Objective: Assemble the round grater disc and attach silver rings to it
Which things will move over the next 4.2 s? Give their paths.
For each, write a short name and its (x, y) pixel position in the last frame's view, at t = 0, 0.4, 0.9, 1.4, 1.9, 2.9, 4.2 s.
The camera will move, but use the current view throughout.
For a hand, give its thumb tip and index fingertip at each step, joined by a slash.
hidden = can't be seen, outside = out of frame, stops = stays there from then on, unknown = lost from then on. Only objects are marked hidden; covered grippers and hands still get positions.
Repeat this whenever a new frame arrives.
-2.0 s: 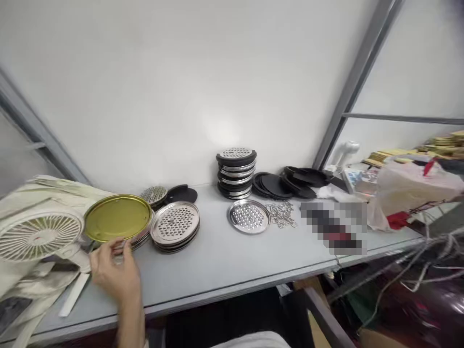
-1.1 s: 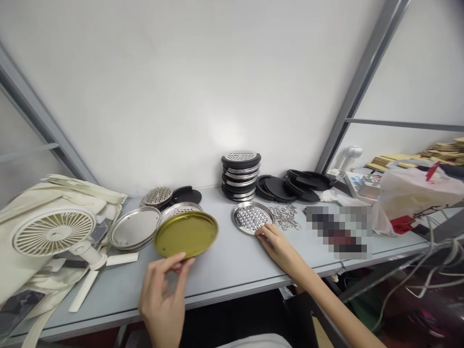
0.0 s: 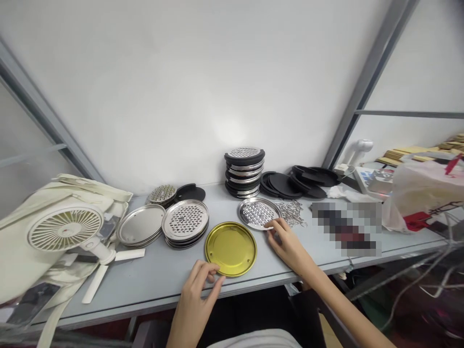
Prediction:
small perforated grater disc: (162, 193) (162, 193) (164, 191) (164, 192) (198, 193) (233, 246) (230, 250)
left hand: (219, 277)/(221, 273) (159, 213)/(162, 209) (161, 199)/(161, 198) (160, 197)/(161, 200) (190, 210)/(193, 208) (214, 262)/(220, 257) (214, 272)/(219, 268)
right hand: (269, 232)/(264, 229) (269, 233)/(263, 230) (269, 233)/(263, 232) (269, 233)/(263, 232) (269, 234)/(263, 232) (270, 234)/(264, 232) (238, 258)/(228, 245)

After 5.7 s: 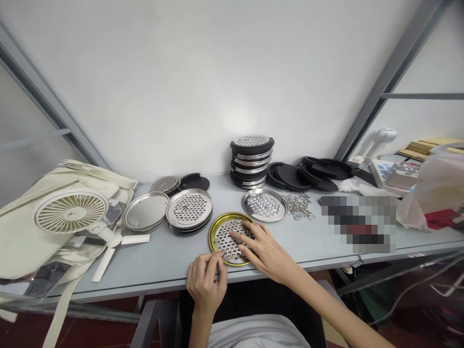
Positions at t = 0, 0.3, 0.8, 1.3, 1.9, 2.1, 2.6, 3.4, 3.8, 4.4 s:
left hand: (218, 260)/(223, 254) (218, 259)/(224, 251) (217, 259)/(223, 252) (216, 260)/(219, 246) (212, 258)/(216, 245) (213, 257)/(217, 245) (239, 253)/(226, 226) (248, 254)/(230, 219) (248, 253)/(226, 221) (242, 253)/(219, 225)
right hand: (243, 248)/(232, 232) (243, 247)/(232, 230) (242, 248)/(232, 229) (243, 246)/(234, 229) (242, 248)/(231, 229) (241, 249)/(229, 228) (255, 230)/(247, 217) (254, 232)/(245, 219) (254, 232)/(246, 220) (252, 234)/(245, 223)

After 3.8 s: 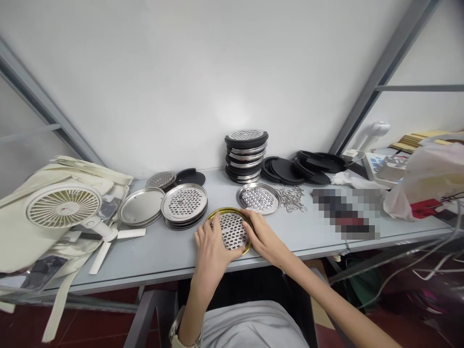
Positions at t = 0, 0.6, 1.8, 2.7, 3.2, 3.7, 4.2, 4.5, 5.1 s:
gold round metal tray: (229, 232) (227, 231) (225, 232) (226, 231) (226, 232) (226, 232) (230, 230) (233, 229) (240, 228)
silver rimmed perforated lid: (258, 198) (258, 198) (258, 198) (258, 198) (258, 198) (257, 198) (256, 192) (249, 219) (239, 219)
left hand: (241, 244)/(220, 214) (235, 244)/(213, 218) (230, 243)/(211, 222) (233, 252)/(207, 225) (196, 222)/(192, 214) (201, 235)/(205, 231) (221, 243)/(222, 240) (227, 237)/(224, 224) (223, 224)/(219, 218)
right hand: (246, 223)/(239, 213) (244, 226)/(238, 216) (238, 240)/(228, 234) (238, 239)/(228, 236) (240, 239)/(229, 234) (258, 216)/(254, 213) (280, 208)/(276, 207) (280, 202)/(274, 208) (260, 211)/(257, 210)

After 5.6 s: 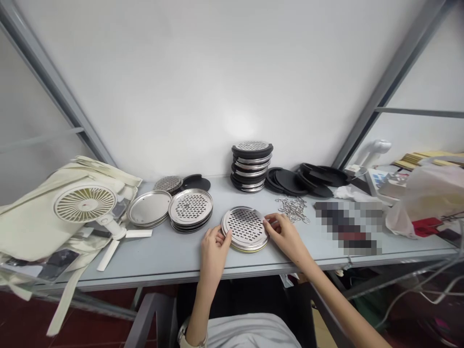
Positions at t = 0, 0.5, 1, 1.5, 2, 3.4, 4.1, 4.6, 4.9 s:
left hand: (230, 230)/(226, 227) (231, 232)/(225, 227) (228, 233)/(225, 228) (232, 236)/(224, 225) (229, 231)/(224, 223) (251, 251)/(235, 208) (235, 224)/(232, 209) stops
right hand: (264, 220)/(264, 219) (266, 224)/(262, 221) (264, 229)/(258, 218) (263, 237)/(256, 222) (262, 229)/(259, 217) (254, 212)/(248, 204) (249, 215)/(240, 208) (251, 216)/(241, 206) (253, 215)/(246, 204)

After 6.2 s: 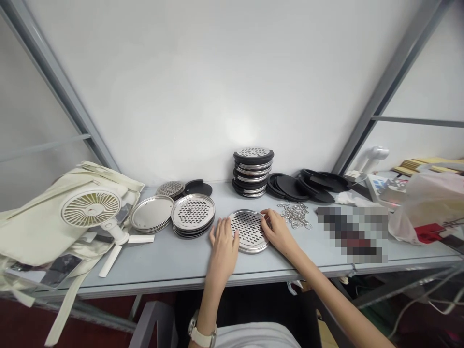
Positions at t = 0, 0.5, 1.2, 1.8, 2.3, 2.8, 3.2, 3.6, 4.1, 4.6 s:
silver rimmed perforated lid: (247, 230) (247, 230) (249, 227) (244, 220) (248, 223) (246, 230) (240, 222) (238, 221) (239, 219) (250, 218)
left hand: (237, 232)/(232, 219) (237, 232)/(232, 219) (235, 227)/(228, 214) (231, 217)/(228, 218) (234, 219)/(235, 217) (231, 219)/(233, 217) (223, 216)/(225, 214) (222, 217)/(223, 214) (226, 218)/(225, 211) (245, 225)/(240, 222)
right hand: (262, 218)/(259, 215) (260, 217)/(257, 214) (251, 197)/(256, 214) (254, 193)/(262, 208) (252, 197)/(264, 211) (245, 206)/(260, 215) (246, 209)/(242, 212) (247, 213)/(239, 209) (250, 216)/(240, 208) (258, 207)/(250, 205)

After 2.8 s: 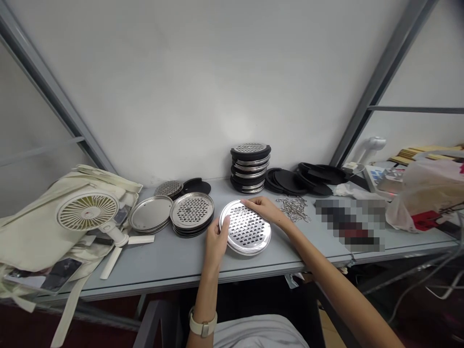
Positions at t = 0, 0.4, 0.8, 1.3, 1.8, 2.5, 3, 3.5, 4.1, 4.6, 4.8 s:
silver rimmed perforated lid: (245, 226) (239, 218) (237, 218) (238, 216) (248, 215) (248, 217) (247, 216) (245, 214) (239, 211) (251, 218) (256, 217)
black plastic disc holder: (313, 183) (313, 183) (313, 183) (313, 183) (313, 183) (313, 183) (307, 173) (304, 171) (247, 242) (237, 231) (237, 231)
left hand: (230, 216)/(231, 214) (221, 214)/(223, 212) (220, 214)/(222, 211) (224, 215)/(223, 208) (244, 222)/(239, 219) (243, 223)/(238, 218) (240, 223)/(236, 218) (233, 224)/(232, 221) (226, 227)/(229, 226) (242, 226)/(241, 223) (236, 224)/(237, 226)
right hand: (243, 203)/(258, 211) (244, 206)/(241, 208) (245, 209)/(238, 206) (248, 212)/(239, 205) (256, 203)/(248, 201) (307, 179)/(307, 180) (295, 172)/(299, 176) (305, 178)/(304, 177) (256, 257)/(247, 236) (272, 215)/(263, 209) (276, 214)/(268, 211)

